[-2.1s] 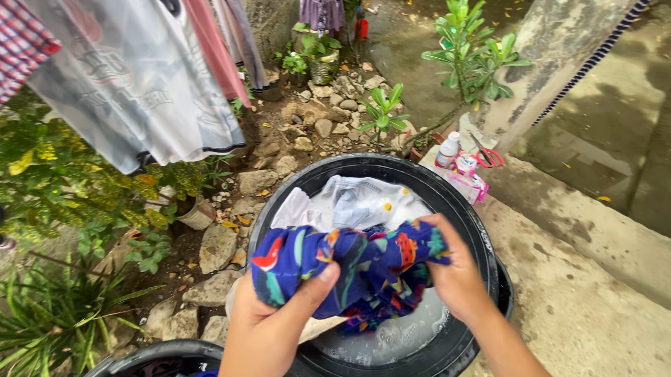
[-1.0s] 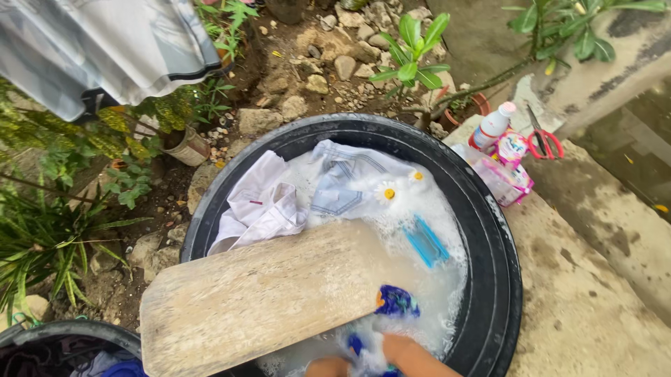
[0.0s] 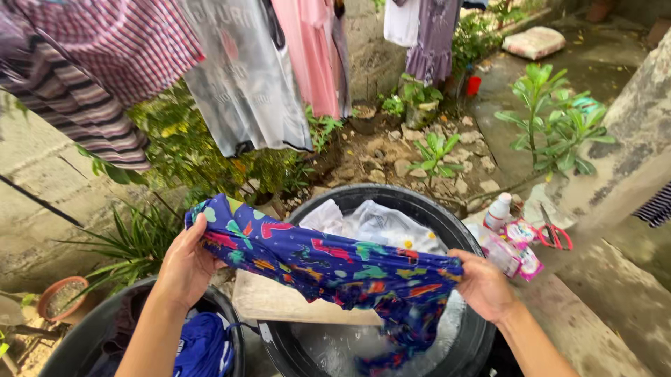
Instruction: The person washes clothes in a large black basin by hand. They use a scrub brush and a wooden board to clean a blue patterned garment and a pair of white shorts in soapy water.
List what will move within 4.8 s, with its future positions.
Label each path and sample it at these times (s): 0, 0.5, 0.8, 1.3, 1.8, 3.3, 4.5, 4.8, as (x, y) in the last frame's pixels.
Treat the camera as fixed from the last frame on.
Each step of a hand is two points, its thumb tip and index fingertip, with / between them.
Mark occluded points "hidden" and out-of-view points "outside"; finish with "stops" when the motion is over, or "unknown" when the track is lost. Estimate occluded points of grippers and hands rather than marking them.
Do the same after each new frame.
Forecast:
blue dinosaur-patterned garment: (335, 274) (332, 276) (339, 284) (326, 279) (303, 277) (305, 275) (345, 263) (323, 269)
blue scrub brush: (425, 260) (425, 260) (425, 260) (404, 216) (366, 246) (480, 247) (306, 265) (383, 263)
left hand: (200, 213)/(222, 214) (219, 221)/(230, 233) (274, 267)/(279, 271) (250, 264)/(255, 261) (219, 251)/(226, 255) (190, 242)/(220, 248) (275, 261)/(281, 255) (250, 257)/(256, 251)
right hand: (456, 265)/(443, 259) (435, 233)/(427, 230) (428, 277)/(450, 264) (389, 232)/(416, 212) (360, 258)/(377, 244) (484, 253)/(478, 243) (298, 280)/(323, 262) (369, 275)/(388, 265)

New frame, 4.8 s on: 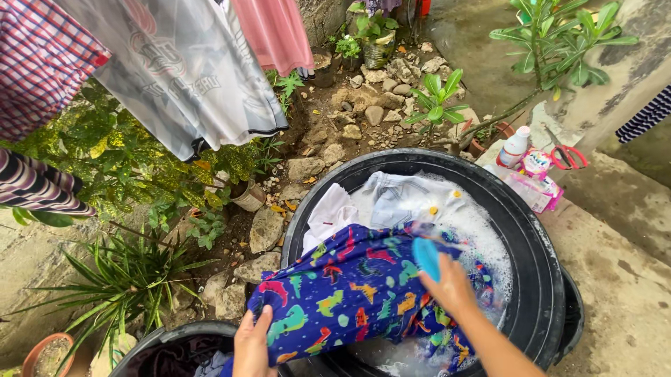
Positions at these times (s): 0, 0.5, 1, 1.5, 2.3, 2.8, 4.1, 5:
blue dinosaur-patterned garment: (362, 288) (354, 297) (365, 298) (465, 280) (381, 288) (374, 287) (369, 296) (369, 298)
blue scrub brush: (427, 259) (425, 248) (473, 230) outside (434, 350) (424, 280) (384, 249) (379, 252)
left hand: (270, 305)/(274, 292) (262, 335)/(265, 322) (370, 356)/(373, 352) (351, 314)/(358, 304) (318, 310)/(323, 307) (326, 319)/(326, 333) (324, 340)/(325, 346) (328, 345)/(329, 353)
right hand: (412, 275)/(429, 256) (418, 262)/(437, 237) (467, 238)/(462, 235) outside (455, 363)/(454, 342) (415, 289)/(424, 267) (370, 263)/(385, 246) (368, 265)/(384, 248)

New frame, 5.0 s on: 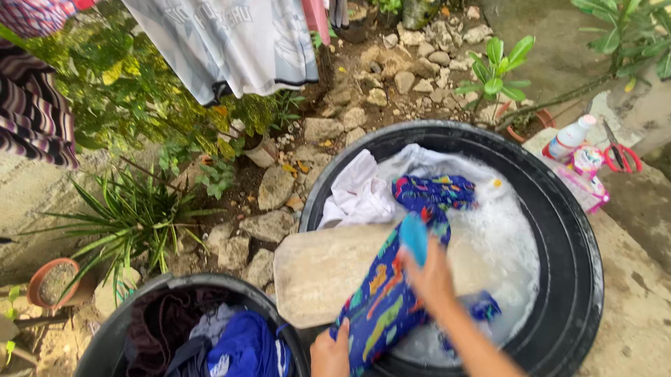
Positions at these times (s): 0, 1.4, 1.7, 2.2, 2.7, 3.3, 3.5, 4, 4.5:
blue dinosaur-patterned garment: (393, 283) (408, 259) (400, 281) (389, 283) (413, 271) (488, 313) (473, 312) (439, 307) (435, 337)
blue scrub brush: (414, 239) (425, 286) (439, 246) (410, 248) (468, 246) (512, 248) (533, 249) stops
left hand: (346, 324)/(345, 332) (371, 297)/(374, 292) (345, 304)/(341, 309) (351, 309)/(347, 304) (377, 326)/(374, 311) (459, 345)/(453, 310) (458, 356)/(443, 337) (403, 351)/(410, 332) (403, 357)/(404, 346)
right hand: (404, 252)/(421, 235) (420, 293)/(439, 267) (423, 258)/(440, 233) (398, 260)/(411, 245) (457, 267)/(485, 231) (528, 302)/(535, 281) (509, 327)/(498, 285) (433, 336)/(456, 327) (460, 361)/(460, 343)

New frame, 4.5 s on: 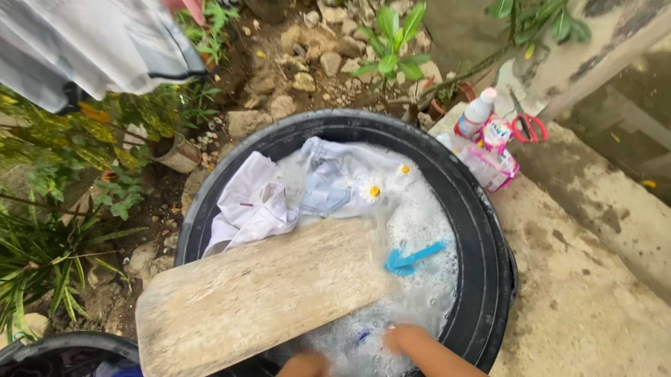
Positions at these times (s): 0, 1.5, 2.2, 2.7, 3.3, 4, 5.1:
blue dinosaur-patterned garment: (362, 337) (363, 337) (363, 317) (348, 341) (340, 329) (327, 316) (366, 307)
left hand: (326, 367)/(330, 351) (310, 275)/(338, 268) (333, 365)/(346, 348) (281, 309)/(312, 306) (316, 309)/(343, 311) (207, 239)/(244, 248) (333, 372)/(341, 335)
right hand: (387, 360)/(391, 338) (314, 306)/(321, 305) (383, 351)/(387, 327) (407, 365)/(407, 334) (372, 293)/(375, 264) (445, 331)/(417, 282) (383, 372)/(371, 328)

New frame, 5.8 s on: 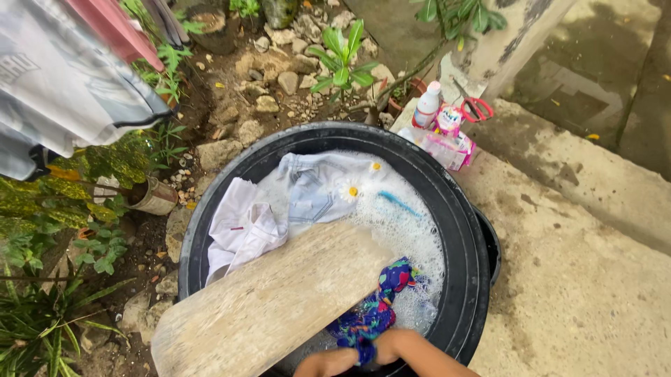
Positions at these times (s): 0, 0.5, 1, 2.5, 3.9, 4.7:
blue dinosaur-patterned garment: (372, 312) (390, 289) (407, 337) (406, 298) (319, 286) (306, 299)
blue scrub brush: (397, 203) (397, 203) (397, 203) hidden (394, 212) (315, 267)
left hand: (348, 364)/(346, 352) (404, 300)/(406, 293) outside/(355, 348) outside (250, 324)/(267, 326) (198, 363)/(208, 363)
right hand: (378, 370)/(375, 353) (409, 304)/(398, 281) (462, 294)/(434, 264) (489, 139)/(475, 121) (387, 231)/(400, 197) (303, 292)/(318, 274)

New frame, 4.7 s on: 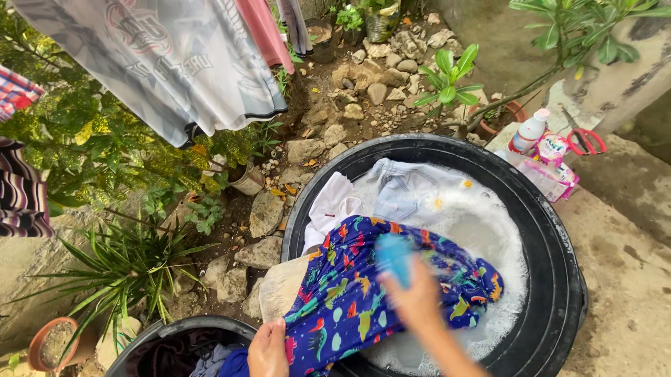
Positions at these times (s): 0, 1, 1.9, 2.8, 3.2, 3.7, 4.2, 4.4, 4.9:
blue dinosaur-patterned garment: (377, 288) (377, 286) (390, 288) (460, 260) (456, 285) (402, 289) (394, 296) (408, 284) (396, 282)
blue scrub brush: (394, 260) (451, 260) (521, 268) (642, 126) (570, 116) (457, 322) (453, 296) (364, 305) (374, 272)
left hand: (281, 320)/(287, 323) (292, 322)/(297, 315) (333, 281)/(347, 275) (439, 359)/(419, 306) (354, 318)/(361, 309) (343, 292)/(340, 298) (339, 303)/(344, 302) (336, 302)/(339, 322) (339, 307)/(343, 333)
right hand: (385, 279)/(399, 266) (440, 274)/(466, 255) (506, 283)/(514, 271) outside/(612, 112) (584, 109)/(556, 111) (485, 331)/(456, 303) (446, 302)/(457, 272) (367, 315)/(384, 284) (365, 286)/(382, 256)

